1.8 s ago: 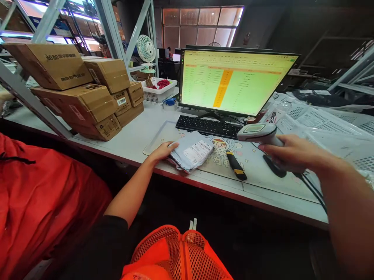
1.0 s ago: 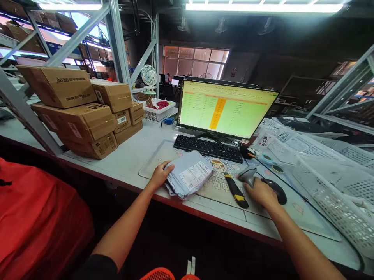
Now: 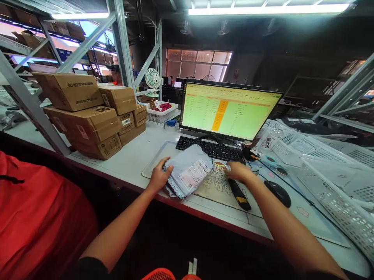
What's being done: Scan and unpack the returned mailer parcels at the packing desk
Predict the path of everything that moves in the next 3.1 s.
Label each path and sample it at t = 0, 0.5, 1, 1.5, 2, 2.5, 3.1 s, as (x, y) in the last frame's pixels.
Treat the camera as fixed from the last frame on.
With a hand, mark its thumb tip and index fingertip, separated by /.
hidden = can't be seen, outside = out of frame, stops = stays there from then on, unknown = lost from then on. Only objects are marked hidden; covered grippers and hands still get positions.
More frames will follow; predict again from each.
grey plastic mailer: (188, 170) (190, 171) (188, 172) (189, 172) (186, 176) (186, 177) (180, 181)
black and yellow utility knife: (238, 194) (222, 167) (224, 190) (229, 176) (238, 195) stops
left hand: (172, 165)/(171, 157) (177, 187)/(181, 179) (181, 184)/(183, 181) (185, 169)/(185, 171) (187, 175)/(187, 172) (185, 180)/(183, 183) (183, 201)/(177, 207)
right hand: (226, 170)/(226, 166) (222, 165)/(214, 158) (224, 187)/(215, 186) (222, 173)/(220, 164) (190, 161)/(186, 158) (190, 162)/(187, 158) (175, 164)/(178, 159)

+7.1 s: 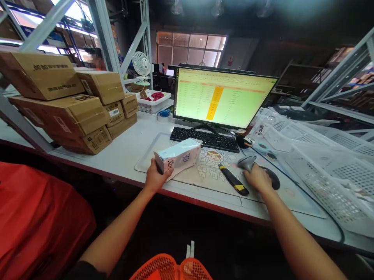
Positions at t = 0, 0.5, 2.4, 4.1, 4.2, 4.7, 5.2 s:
grey barcode scanner: (250, 166) (250, 167) (250, 167) (250, 167) (248, 167) (260, 155) (244, 148)
yellow plastic mailer: hidden hidden hidden (93, 118) (146, 140) (185, 169) (183, 171)
right hand: (245, 169)/(252, 168) (218, 153)/(217, 145) unknown

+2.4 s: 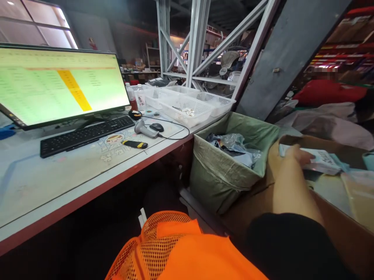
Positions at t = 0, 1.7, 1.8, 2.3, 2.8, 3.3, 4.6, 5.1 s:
grey barcode scanner: (145, 128) (143, 127) (142, 128) (122, 112) (106, 113) (136, 127) stops
black and yellow utility knife: (135, 144) (135, 144) (135, 144) (135, 144) (135, 144) (135, 144) (135, 144) (133, 131)
yellow plastic mailer: hidden hidden outside (60, 163) (59, 167) (45, 186) (27, 191) outside

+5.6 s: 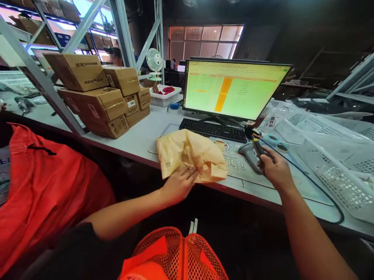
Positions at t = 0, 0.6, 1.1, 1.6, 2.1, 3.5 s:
black and yellow utility knife: (229, 152) (193, 146) (203, 158) (236, 158) (227, 173) (227, 173)
yellow plastic mailer: (192, 156) (192, 164) (193, 168) (179, 160) (180, 162) (175, 185)
left hand: (194, 182)/(199, 173) (174, 143)/(175, 146) (175, 146)/(176, 149) (163, 143)/(160, 144) (181, 144)/(174, 145) (179, 128)/(175, 126)

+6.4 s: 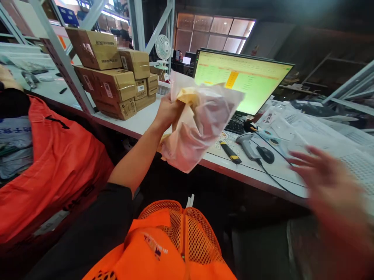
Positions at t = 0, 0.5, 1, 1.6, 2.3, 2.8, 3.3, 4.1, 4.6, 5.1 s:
grey barcode scanner: (247, 145) (247, 145) (247, 145) (247, 145) (247, 145) (247, 146) (237, 145) (214, 143) (201, 109) (199, 108)
frosted bag with yellow garment: (199, 124) (201, 153) (237, 134) (203, 139) (207, 139) (204, 139) (203, 138) (200, 134) (204, 140) (204, 140)
frosted bag with yellow garment: (178, 86) (181, 95) (172, 133) (168, 133) stops
left hand: (189, 95)/(184, 98) (182, 104)/(189, 113) (169, 103)/(167, 105) (161, 105)/(157, 99) (200, 135)/(200, 124) (195, 166)/(205, 144) (205, 173)/(207, 153) (206, 174)/(209, 156) (188, 142)/(183, 132) (187, 144)/(183, 134)
right hand: (255, 153)/(264, 134) (234, 118)/(230, 127) (272, 99)/(262, 111) (209, 116)/(215, 115) (200, 164)/(196, 152) (250, 144)/(257, 142) unknown

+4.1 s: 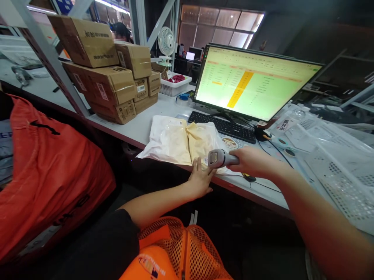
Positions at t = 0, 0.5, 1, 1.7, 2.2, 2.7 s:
grey barcode scanner: (225, 159) (211, 116) (207, 114) (267, 160) (267, 167) (269, 166)
frosted bag with yellow garment: (206, 142) (212, 152) stops
frosted bag with yellow garment: (167, 140) (167, 142) (168, 141) (164, 141) (164, 139) (203, 140)
left hand: (213, 192)/(217, 170) (194, 154)/(188, 141) (193, 155)/(188, 143) (203, 175)/(204, 156) (165, 161)/(178, 146) (209, 168)/(217, 147)
right hand: (231, 166)/(235, 167) (210, 125)/(215, 126) (207, 122)/(210, 123) (267, 159)/(276, 159) (276, 166)/(280, 158) (280, 166)/(279, 160)

